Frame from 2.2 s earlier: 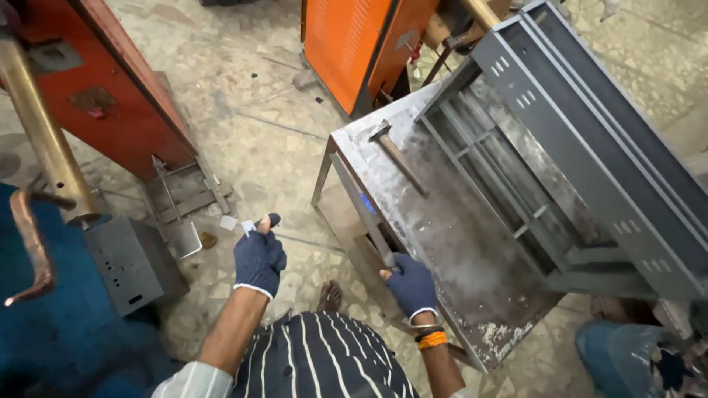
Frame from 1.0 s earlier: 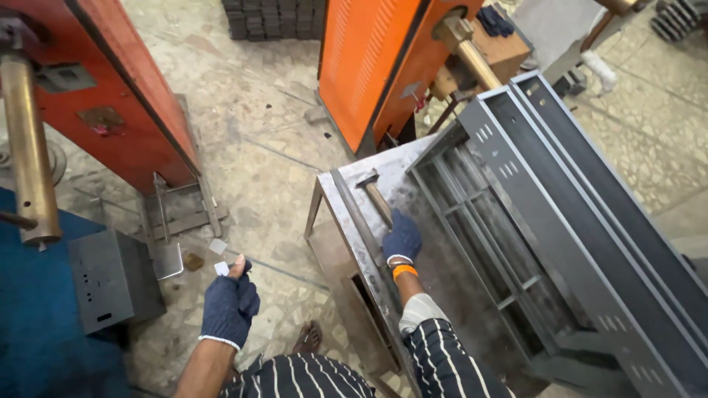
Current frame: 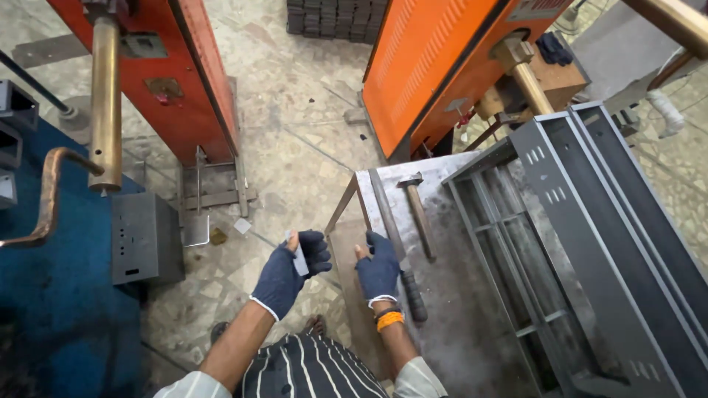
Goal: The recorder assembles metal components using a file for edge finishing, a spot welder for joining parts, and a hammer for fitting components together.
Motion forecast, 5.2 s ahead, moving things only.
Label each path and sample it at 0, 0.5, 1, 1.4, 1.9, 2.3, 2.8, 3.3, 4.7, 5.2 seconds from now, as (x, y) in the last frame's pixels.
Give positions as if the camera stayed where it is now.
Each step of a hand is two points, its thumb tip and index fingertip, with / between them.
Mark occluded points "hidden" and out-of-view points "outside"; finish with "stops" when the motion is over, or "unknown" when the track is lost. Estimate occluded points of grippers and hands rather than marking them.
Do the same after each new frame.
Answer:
small flat metal strip: (299, 259) (256, 259) (176, 265) (39, 318) hidden hidden hidden hidden (18, 376) (17, 350)
grey rectangular sheet-metal frame: hidden outside outside outside outside outside outside (115, 324) (35, 358) (50, 335)
left hand: (292, 234)/(316, 239) (258, 243)/(275, 241) (190, 262)/(206, 254) (46, 309)/(74, 318) outside outside (100, 318)/(99, 315) (252, 280)/(256, 291) (21, 375)/(44, 347) (15, 362)/(45, 344)
right hand: (358, 249)/(370, 234) (339, 246)/(347, 226) (288, 239)/(291, 216) (178, 287)/(175, 264) (122, 313)/(122, 290) (155, 310)/(158, 287) (190, 320)/(197, 299) (311, 283)/(308, 274) (74, 311)/(97, 280) (82, 278)/(120, 237)

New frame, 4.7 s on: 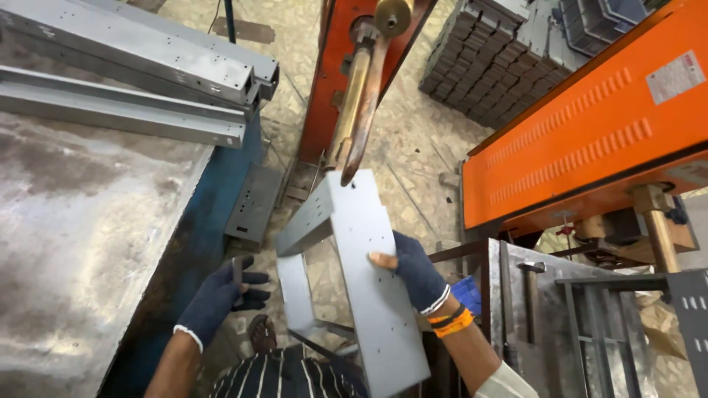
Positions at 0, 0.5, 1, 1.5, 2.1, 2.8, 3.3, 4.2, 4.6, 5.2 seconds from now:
small flat metal strip: (237, 272) (255, 254) (261, 255) (322, 308) (330, 309) (333, 312) (341, 316) (295, 206) (296, 204) (302, 197)
grey rectangular sheet-metal frame: (354, 276) (356, 265) (333, 271) (330, 275) (342, 274) (334, 271) (333, 261) (337, 260) stops
left hand: (245, 273)/(253, 259) (257, 262)/(265, 259) (261, 262)/(272, 257) (317, 309)/(331, 308) (326, 312)/(332, 323) (330, 319)/(335, 331) (337, 321)/(343, 333) (299, 206)/(296, 196) (299, 206)/(296, 198) (303, 198)/(302, 189)
right hand: (371, 256)/(365, 239) (371, 234)/(385, 216) (323, 239)/(359, 179) (321, 239)/(358, 176) (341, 203)/(369, 167) (335, 217)/(349, 173) (323, 267)/(372, 201) (336, 267)/(371, 200) stops

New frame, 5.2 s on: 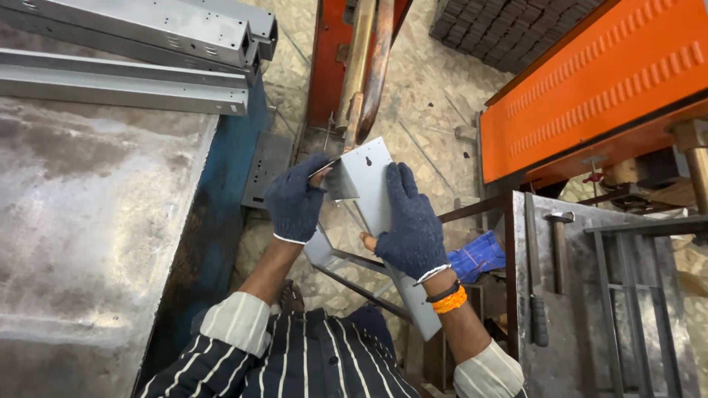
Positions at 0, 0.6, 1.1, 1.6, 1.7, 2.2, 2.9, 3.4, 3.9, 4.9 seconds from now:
grey rectangular sheet-metal frame: (375, 230) (374, 230) (375, 231) (375, 230) (374, 228) (370, 226) (380, 222) (378, 219) (378, 214) (387, 226)
left hand: (325, 169)/(323, 160) (342, 157)/(346, 146) (338, 164)/(345, 146) (345, 162)/(349, 147) (345, 162)/(349, 147) (339, 146)/(346, 136) (341, 143)/(350, 130) (339, 144)/(350, 134) (341, 143)/(350, 130) (345, 140)/(350, 130)
right hand: (367, 239)/(398, 165) (367, 239)/(397, 164) (369, 240)/(399, 165) (368, 240)/(395, 165) (366, 239)/(397, 166) (361, 224)/(393, 157) (369, 222)/(381, 159) (368, 223)/(380, 159) (367, 218)/(381, 153) (370, 223)/(384, 158)

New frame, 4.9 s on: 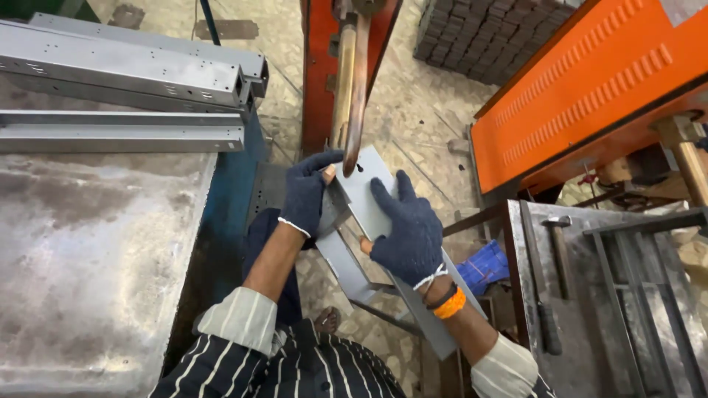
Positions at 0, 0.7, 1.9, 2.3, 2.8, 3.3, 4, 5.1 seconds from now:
grey rectangular sheet-metal frame: (382, 243) (377, 244) (372, 249) (371, 252) (371, 250) (371, 249) (377, 243) (397, 241)
left hand: (335, 165)/(339, 155) (337, 170)/(341, 161) (337, 182)/(342, 166) (354, 210)/(339, 167) (349, 196)/(339, 167) (351, 195)/(338, 163) (354, 192)/(339, 162) (370, 213)/(338, 170)
right hand: (365, 242)/(372, 180) (362, 245)/(373, 185) (358, 252)/(372, 192) (357, 255)/(374, 190) (349, 231)/(374, 171) (348, 225)/(373, 169) (349, 224)/(375, 167) (371, 226)/(375, 167)

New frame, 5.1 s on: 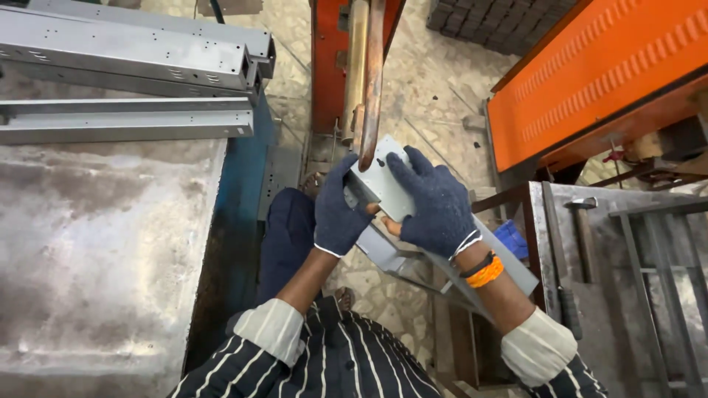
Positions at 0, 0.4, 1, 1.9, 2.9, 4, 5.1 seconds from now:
grey rectangular sheet-metal frame: (415, 234) (422, 222) (421, 222) (412, 237) (388, 255) (427, 328) (438, 285)
left hand: (386, 204)/(352, 158) (386, 204)/(348, 164) (385, 200)/(352, 162) (381, 212)/(352, 167) (370, 205)/(363, 157) (362, 264)/(371, 240) (360, 218)/(362, 223)
right hand: (387, 219)/(392, 155) (392, 216)/(388, 155) (392, 217)/(391, 156) (380, 226)/(392, 166) (370, 227)/(398, 168) (394, 307)/(423, 250) (524, 329)/(569, 242)

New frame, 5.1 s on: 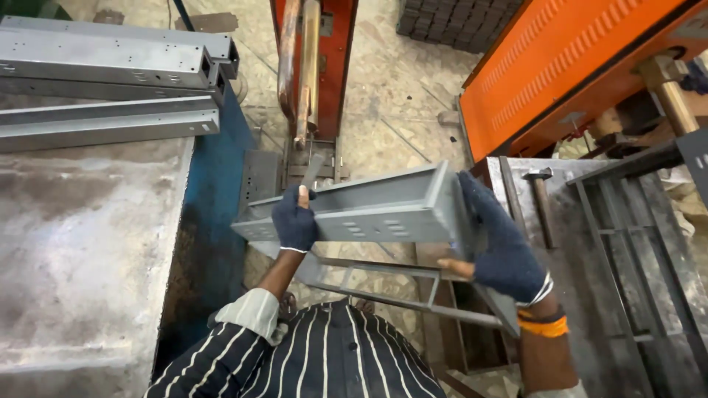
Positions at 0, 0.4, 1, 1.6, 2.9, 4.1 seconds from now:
small flat metal strip: (313, 172) (352, 177) (342, 188) (288, 194) (256, 206) (205, 151)
grey rectangular sheet-metal frame: (371, 238) (297, 220) (304, 208) (302, 225) (238, 299) (228, 234)
left hand: (301, 187)/(307, 195) (336, 194)/(336, 197) (314, 207)/(322, 183) (276, 211)/(277, 183) (245, 219)/(252, 229) (192, 167)/(209, 183)
right hand: (440, 262)/(468, 173) (395, 241)/(381, 197) (356, 238)/(375, 225) (327, 246)/(331, 230) (329, 262)/(326, 244) (264, 214)/(296, 160)

